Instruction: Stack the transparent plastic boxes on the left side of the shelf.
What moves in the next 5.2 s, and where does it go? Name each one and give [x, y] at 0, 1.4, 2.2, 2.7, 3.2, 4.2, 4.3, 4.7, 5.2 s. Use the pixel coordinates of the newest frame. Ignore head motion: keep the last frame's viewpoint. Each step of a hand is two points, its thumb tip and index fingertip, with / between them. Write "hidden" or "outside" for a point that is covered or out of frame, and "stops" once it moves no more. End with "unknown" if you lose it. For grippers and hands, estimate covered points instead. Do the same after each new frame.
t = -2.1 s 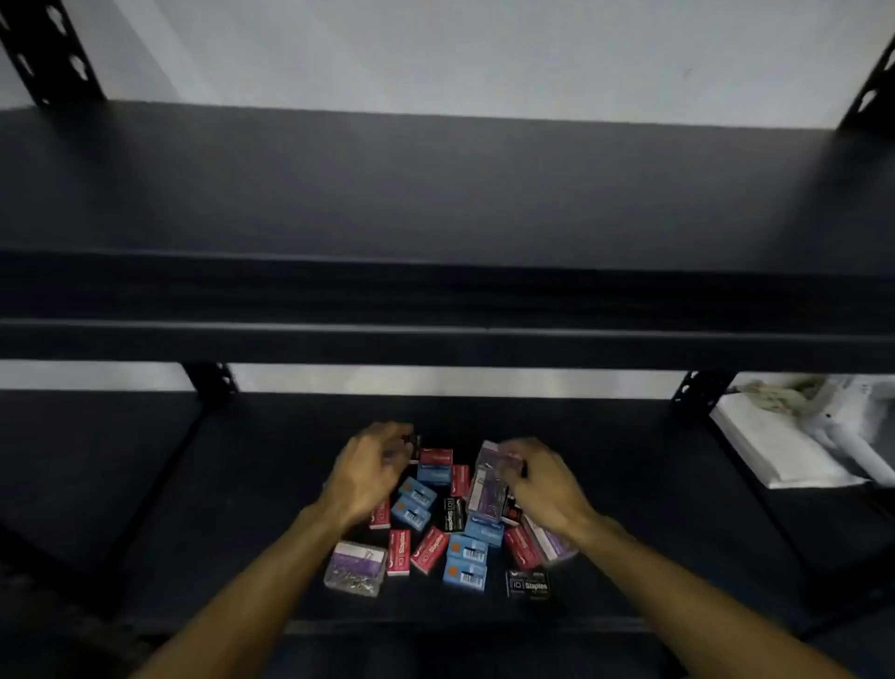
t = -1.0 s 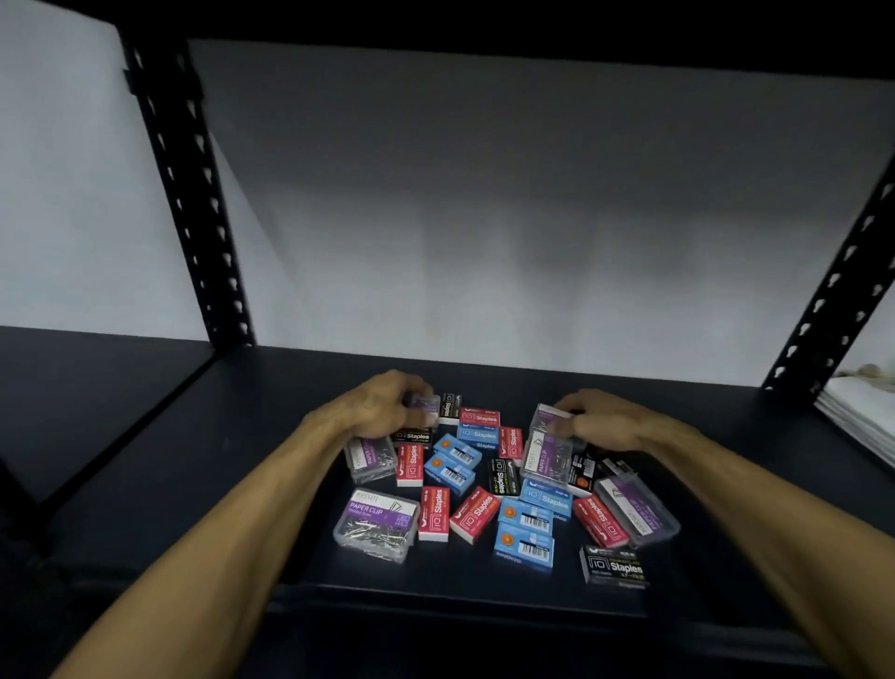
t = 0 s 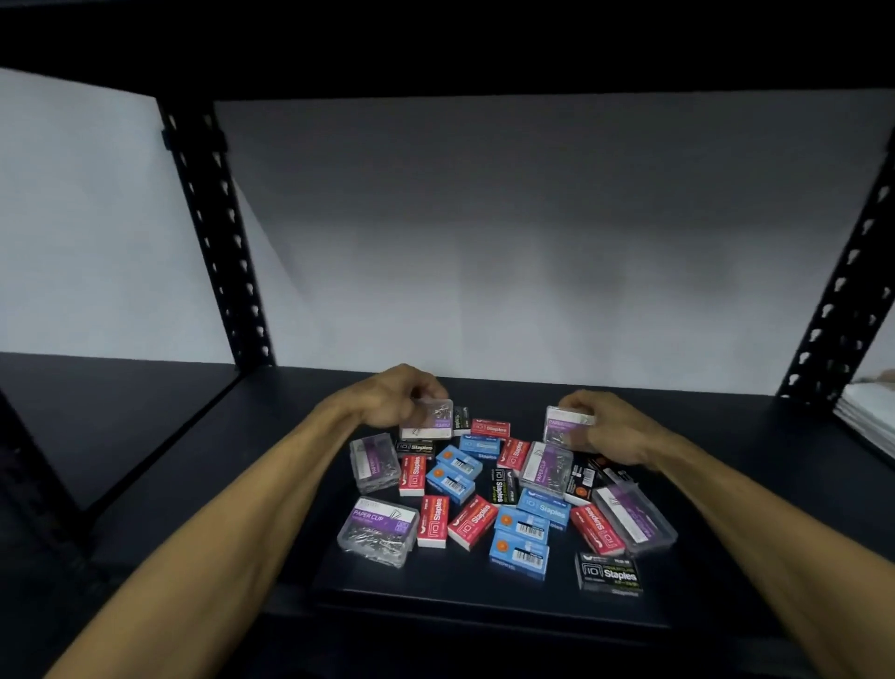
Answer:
clear paper clip box with purple label: [428, 419] [420, 407] [390, 403] [273, 407] [244, 417] [205, 430] stops
clear paper clip box with purple label: [566, 427] [549, 422] [541, 409] [398, 395] [338, 409] stops
left hand: [430, 416]/[443, 405] [421, 409]/[428, 389] [389, 412]/[401, 392] [275, 420]/[290, 399] [256, 429]/[270, 409] [276, 388]/[277, 367] [298, 403]/[302, 383] [374, 544]/[380, 492] [361, 564]/[348, 511]
right hand: [565, 441]/[557, 416] [547, 432]/[539, 408] [539, 416]/[533, 394] [401, 401]/[392, 377] [344, 411]/[333, 389] [366, 420]/[367, 385] [371, 430]/[369, 399] [382, 449]/[381, 427] [369, 486]/[355, 433]

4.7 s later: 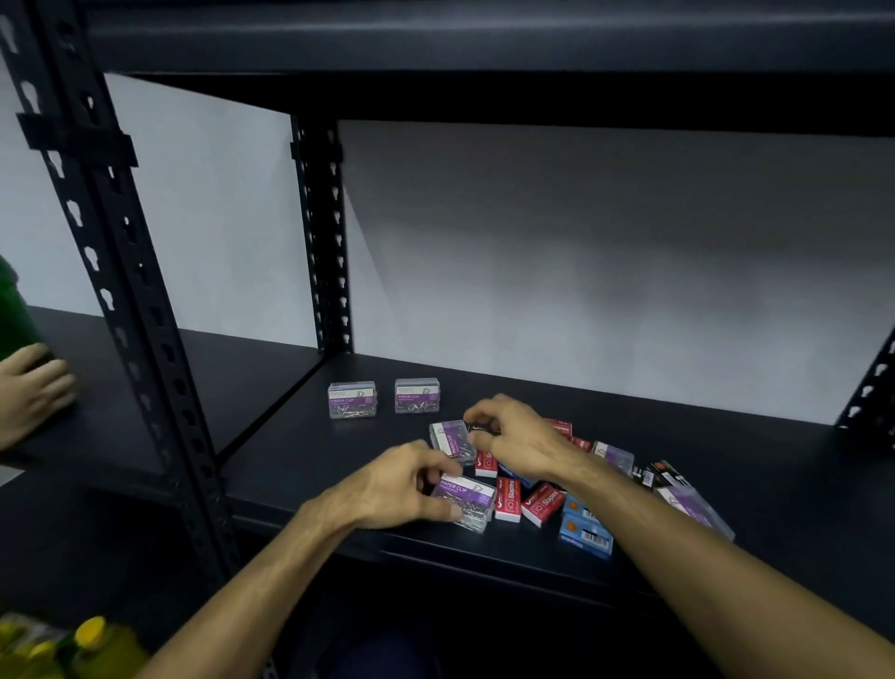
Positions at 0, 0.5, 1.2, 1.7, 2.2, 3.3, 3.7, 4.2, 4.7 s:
clear paper clip box with purple label: [466, 500] [452, 500] [439, 480] [421, 469] [411, 468] [353, 427] stops
clear paper clip box with purple label: [452, 442] [452, 441] [478, 431] [474, 432] [465, 439] [423, 421] stops
left hand: [462, 509]/[463, 468] [451, 523]/[439, 479] [432, 491]/[425, 462] [413, 477]/[425, 450] [402, 476]/[417, 452] [343, 437]/[355, 414] [349, 435]/[348, 402] [430, 394]/[434, 363] [594, 447]/[585, 425]
right hand: [467, 431]/[463, 413] [450, 463]/[436, 417] [459, 456]/[474, 410] [477, 422]/[466, 404] [478, 438]/[462, 411] [435, 419]/[419, 397] [438, 427]/[426, 389] [533, 408]/[524, 392] [683, 451]/[674, 441]

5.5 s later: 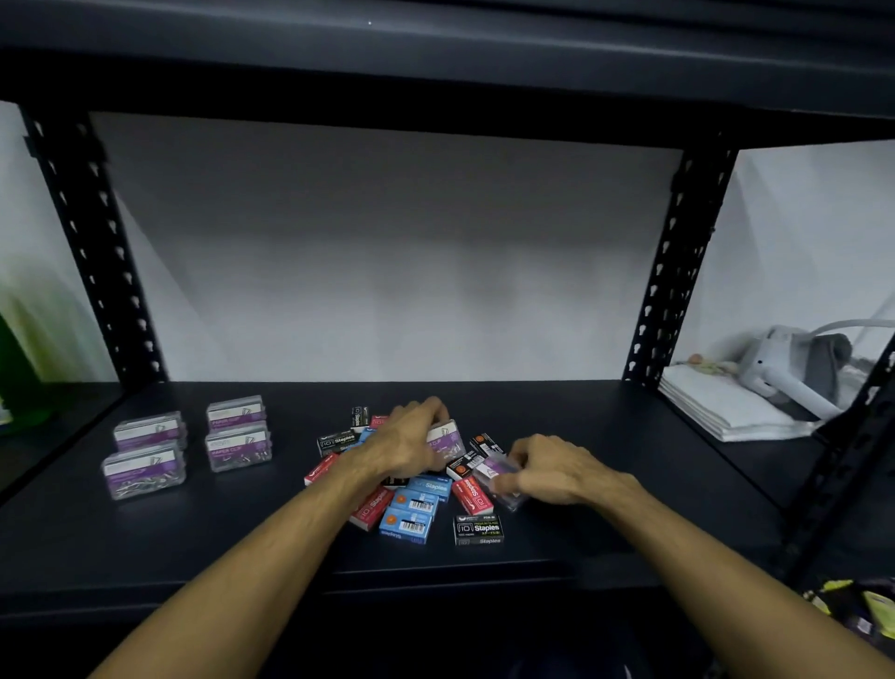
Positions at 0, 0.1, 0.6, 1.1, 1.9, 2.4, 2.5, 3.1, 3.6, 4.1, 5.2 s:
clear paper clip box with purple label: [445, 441] [440, 442] [432, 444] [430, 447] [430, 446] [432, 449] [431, 446] [270, 447] [129, 506] stops
clear paper clip box with purple label: [501, 477] [503, 476] [522, 468] [507, 453] [517, 454] [514, 466] [515, 466] [388, 436] [255, 468] [250, 479] [239, 479]
left hand: [446, 461]/[445, 425] [442, 459]/[445, 424] [425, 460]/[441, 420] [425, 459]/[440, 418] [427, 461]/[441, 417] [427, 461]/[442, 422] [425, 460]/[438, 418] [266, 465]/[289, 421] [131, 528]/[159, 478] [130, 526]/[159, 474] [188, 414]/[190, 387]
right hand: [490, 484]/[510, 474] [496, 485]/[510, 468] [524, 496]/[525, 467] [511, 467]/[508, 447] [519, 474]/[516, 452] [514, 481]/[514, 464] [519, 482]/[515, 464] [383, 455]/[376, 434] [250, 484]/[241, 463] [241, 490]/[229, 469] [380, 404]/[367, 389]

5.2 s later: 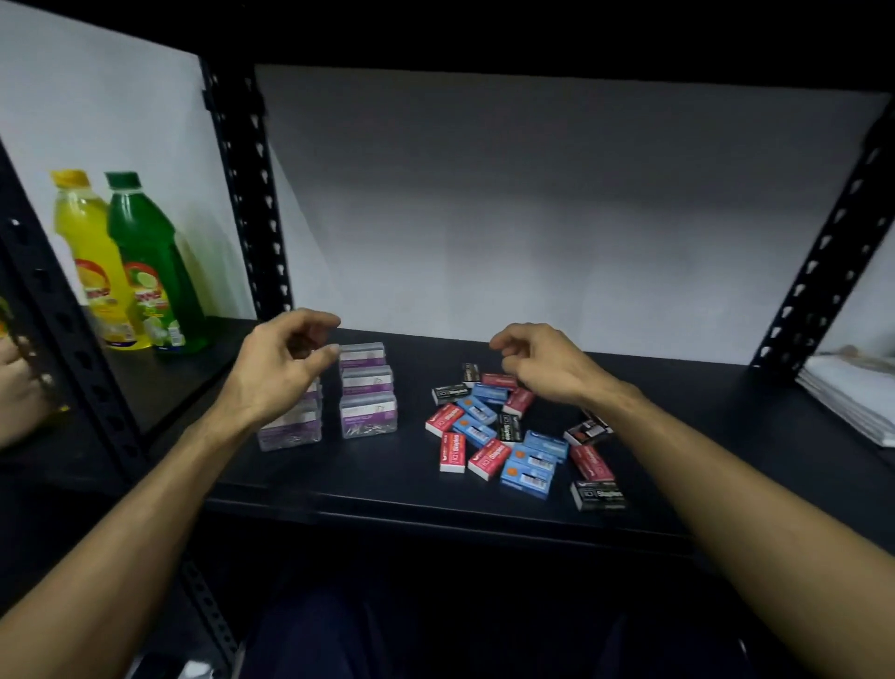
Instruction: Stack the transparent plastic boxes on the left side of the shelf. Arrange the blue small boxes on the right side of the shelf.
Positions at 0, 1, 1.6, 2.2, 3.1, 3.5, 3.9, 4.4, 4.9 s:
small blue staple box: [526, 479] [526, 478] [520, 475] [510, 472] [533, 432] [642, 405] [696, 414] stops
small blue staple box: [533, 461] [536, 461] [544, 457] [547, 450] [598, 418] [739, 421] [782, 414] stops
left hand: [338, 350]/[342, 326] [524, 484]/[524, 456] [513, 463]/[500, 470] [509, 469]/[516, 457] [541, 433]/[544, 431] [646, 406]/[649, 400] [687, 409]/[700, 406] [694, 406]/[706, 400] [695, 408]/[709, 403]
right hand: [505, 361]/[490, 345] [548, 456]/[529, 445] [540, 471]/[538, 443] [557, 439]/[552, 451] [594, 415]/[588, 413] [737, 422]/[725, 418] [781, 418]/[760, 410] stops

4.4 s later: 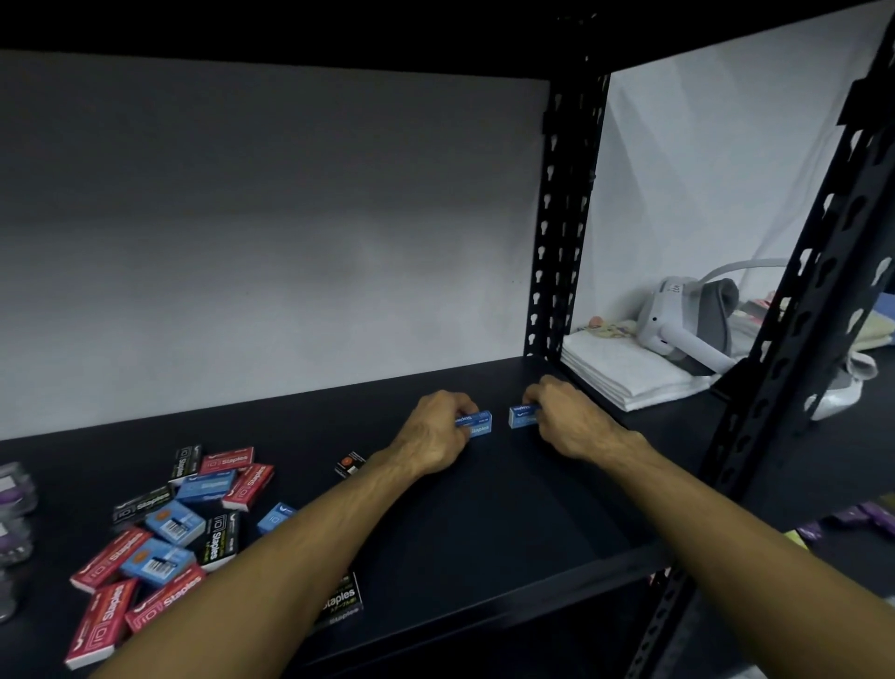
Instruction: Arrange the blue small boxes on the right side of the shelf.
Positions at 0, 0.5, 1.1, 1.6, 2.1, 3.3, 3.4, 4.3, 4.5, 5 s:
small blue staple box: hidden hidden hidden [157, 573] [156, 567] [188, 527] [199, 510] [486, 449] stops
small blue staple box: [275, 518] [275, 518] [275, 518] [275, 518] [289, 523] [282, 517] [295, 499] [540, 440] stops
left hand: [462, 425]/[475, 413] [464, 426]/[478, 415] [398, 422]/[401, 385] [215, 506]/[230, 486] [162, 575]/[184, 541] [187, 531]/[205, 514] [197, 514]/[216, 493] [482, 453]/[483, 443] [482, 449]/[485, 447] [470, 438]/[463, 389]
right hand: [541, 411]/[527, 402] [543, 411]/[528, 405] [494, 397]/[491, 362] [302, 513]/[299, 491] [277, 519]/[297, 495] [272, 515]/[270, 508] [289, 500]/[285, 492] [566, 436]/[541, 429] [559, 432]/[538, 429] [564, 428]/[548, 396]

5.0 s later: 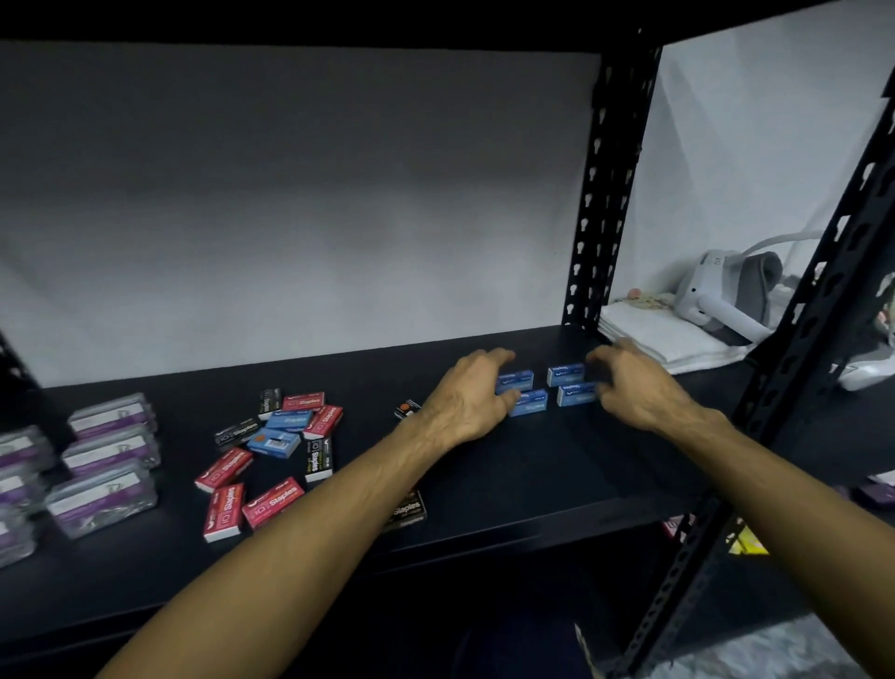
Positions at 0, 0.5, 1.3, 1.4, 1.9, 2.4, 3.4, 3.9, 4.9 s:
small blue staple box: [273, 442] [280, 443] [290, 444] [291, 445] [286, 439] [282, 435] [505, 427] [540, 429] hidden
small blue staple box: [289, 420] [289, 420] [289, 420] [289, 420] [296, 418] [307, 413] [600, 419] [605, 422] [611, 419]
left hand: [516, 389]/[510, 348] [323, 414]/[326, 394] [276, 450]/[280, 426] [280, 447]/[280, 431] [271, 429]/[286, 430] [269, 438]/[288, 424] [499, 432]/[508, 420] [531, 434]/[540, 424] [403, 411]/[402, 396]
right hand: [602, 386]/[587, 359] [438, 395]/[432, 379] [294, 412]/[297, 404] [292, 414]/[298, 403] [297, 421]/[307, 406] [320, 409]/[314, 398] [614, 420]/[603, 419] [615, 422]/[605, 418] [494, 396]/[484, 378]

